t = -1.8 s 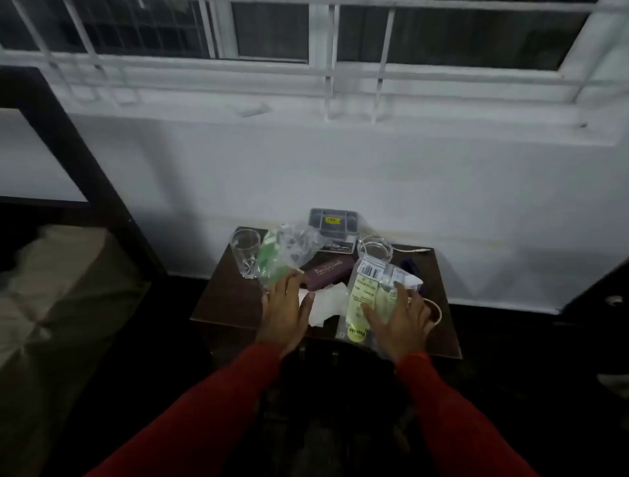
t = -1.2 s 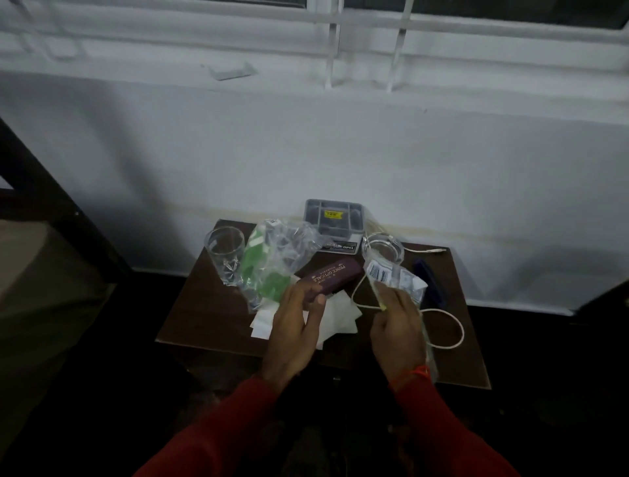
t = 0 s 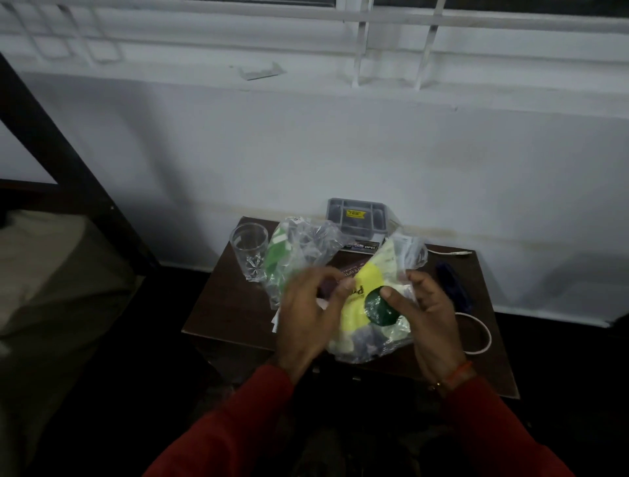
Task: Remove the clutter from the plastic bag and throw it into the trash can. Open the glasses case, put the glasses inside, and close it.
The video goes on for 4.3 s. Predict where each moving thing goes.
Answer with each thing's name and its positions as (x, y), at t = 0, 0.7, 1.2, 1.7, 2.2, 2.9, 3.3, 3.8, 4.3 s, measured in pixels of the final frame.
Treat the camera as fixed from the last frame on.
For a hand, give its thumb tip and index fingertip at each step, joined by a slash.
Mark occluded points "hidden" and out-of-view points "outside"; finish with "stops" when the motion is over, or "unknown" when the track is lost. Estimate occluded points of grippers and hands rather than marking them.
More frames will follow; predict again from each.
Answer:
clear plastic bag with yellow label: (376, 300) (409, 285) (418, 298) (599, 399) outside outside outside hidden hidden
clear plastic bag with green print: (298, 253) (316, 238) (398, 239) (564, 362) (572, 470) outside outside hidden hidden
left hand: (349, 277)/(343, 274) (275, 260)/(268, 251) (385, 302)/(372, 288) (546, 370)/(547, 362) (591, 443)/(594, 455) (597, 435)/(592, 446) (573, 390)/(570, 395) (328, 297)/(338, 298) (359, 286)/(345, 258)
right hand: (383, 293)/(396, 276) (427, 276)/(419, 263) (424, 278)/(425, 258) (604, 394)/(622, 390) outside outside (586, 427)/(595, 427) (418, 288)/(417, 290) (385, 289)/(382, 290)

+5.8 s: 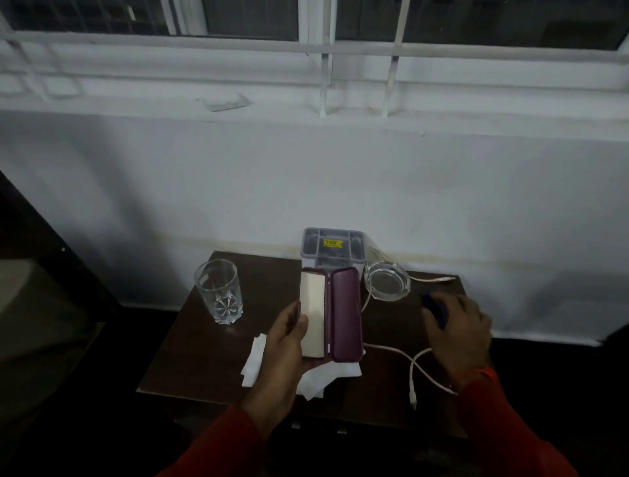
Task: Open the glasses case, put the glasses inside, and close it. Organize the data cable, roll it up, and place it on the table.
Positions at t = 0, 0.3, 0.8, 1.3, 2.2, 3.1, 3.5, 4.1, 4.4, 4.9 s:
maroon glasses case: (331, 315) (336, 316) (343, 312) (334, 290) (354, 310) (313, 299) (328, 299) (324, 303) stops
blue folded glasses: (434, 309) (433, 312) (359, 263) (318, 302) (338, 312) hidden hidden hidden hidden hidden
white data cable: (411, 357) (411, 357) (411, 357) (411, 357) (411, 357) (411, 357) (411, 357) (411, 357) (377, 352) (399, 325)
left hand: (304, 318)/(306, 300) (308, 315)/(312, 303) (320, 321)/(314, 302) (317, 318)/(318, 300) (333, 318)/(332, 300) (320, 304)/(316, 296) (331, 312)/(332, 305) (325, 308)/(329, 307) (324, 311)/(328, 307) (347, 288)/(350, 273)
right hand: (425, 315)/(434, 298) (436, 337)/(433, 322) (371, 281)/(375, 261) (333, 312)/(328, 295) (405, 302)/(393, 306) (345, 325)/(341, 300) (356, 318)/(352, 301) (366, 310)/(364, 293) (359, 303)/(359, 295) (405, 262)/(406, 250)

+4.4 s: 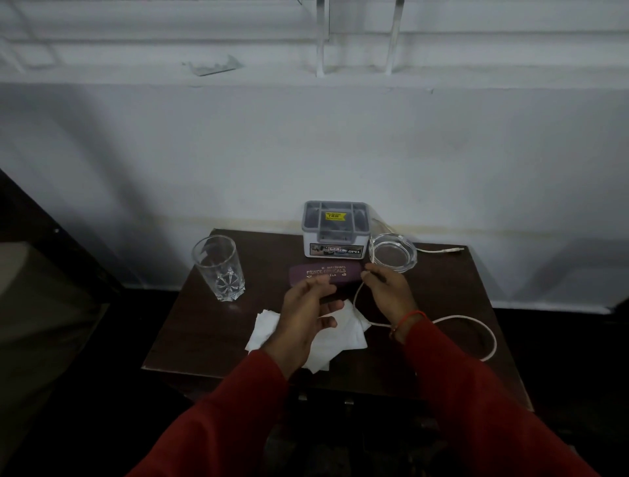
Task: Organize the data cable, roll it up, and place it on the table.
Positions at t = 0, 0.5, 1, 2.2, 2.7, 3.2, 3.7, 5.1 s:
white data cable: (383, 323) (466, 336) hidden hidden hidden hidden hidden hidden
left hand: (327, 284)/(332, 279) (351, 258)/(353, 242) (382, 149)/(399, 168) unknown
right hand: (363, 274)/(364, 267) (412, 228)/(413, 214) outside unknown

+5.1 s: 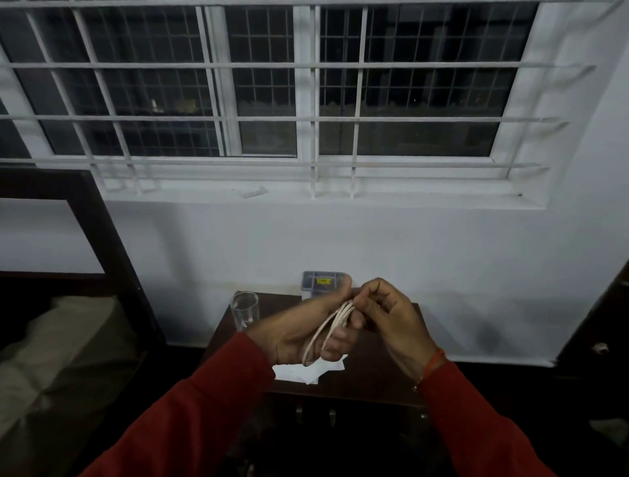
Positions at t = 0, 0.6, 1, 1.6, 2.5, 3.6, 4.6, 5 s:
white data cable: (331, 327) (319, 347) (316, 351) (331, 344) (336, 347) (290, 299) (286, 298) (283, 297)
left hand: (352, 274)/(359, 326) (311, 311)/(329, 350) (312, 317)/(313, 335) (318, 326)/(331, 327) (325, 327)/(335, 330) (279, 291)/(282, 290) (281, 291)/(265, 288) (285, 305)/(283, 300)
right hand: (354, 298)/(359, 302) (321, 329)/(325, 336) (322, 330)/(326, 337) (346, 315)/(339, 324) (344, 320)/(344, 328) (362, 313)/(353, 315) stops

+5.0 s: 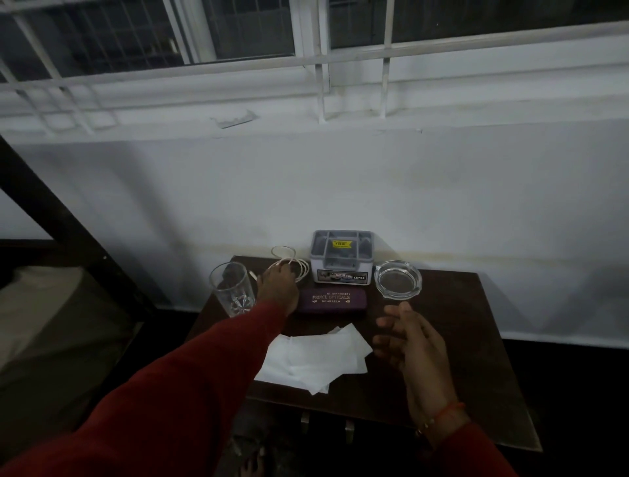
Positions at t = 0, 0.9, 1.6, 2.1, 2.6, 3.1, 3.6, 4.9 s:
left hand: (289, 277)/(288, 270) (301, 272)/(289, 251) (294, 275)/(282, 251) (292, 275)/(297, 255) (286, 279)/(291, 252) (293, 282)/(301, 270) (297, 282)/(304, 269) (331, 356)/(311, 327)
right hand: (401, 303)/(382, 309) (400, 303)/(381, 310) (402, 302)/(381, 308) (403, 302)/(383, 309) (402, 302)/(383, 309) (403, 304)/(382, 310) (404, 302)/(384, 309) (376, 321)/(365, 323)

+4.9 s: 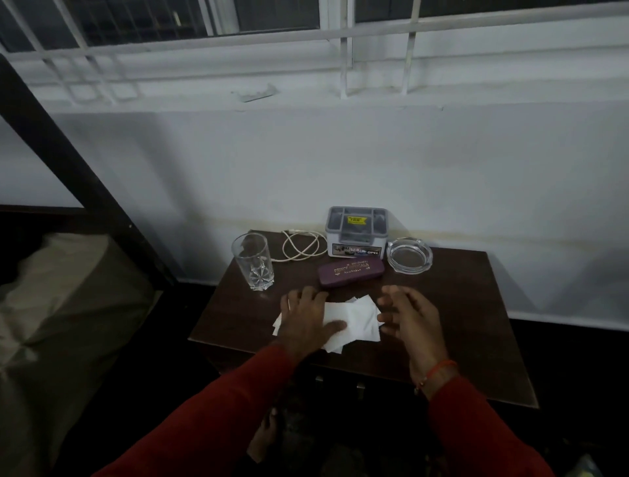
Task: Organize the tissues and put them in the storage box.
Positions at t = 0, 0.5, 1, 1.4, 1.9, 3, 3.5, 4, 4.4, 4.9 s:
stack of white tissues: (332, 322) (355, 305) (383, 312) (361, 305) (359, 302) (331, 297) (306, 272) (316, 284) (320, 287) (318, 279)
single white tissue: hidden hidden hidden hidden hidden hidden (363, 255) (395, 218) (386, 208) (358, 208)
left hand: (345, 321)/(326, 296) (363, 297)/(352, 300) (361, 316)/(370, 315) (341, 295)/(351, 295) (345, 283)/(362, 290) (333, 281)/(332, 280) (295, 263)/(305, 259) (306, 268)/(313, 270) (312, 269)/(318, 270) (307, 264)/(320, 264)
right hand: (391, 288)/(380, 289) (369, 289)/(369, 284) (422, 270)/(417, 262) (368, 283)/(368, 275) (373, 288)/(378, 281) (350, 307)/(363, 285) (391, 266)/(390, 258) (416, 206)/(417, 202) (403, 190)/(402, 188) (332, 251)/(330, 253)

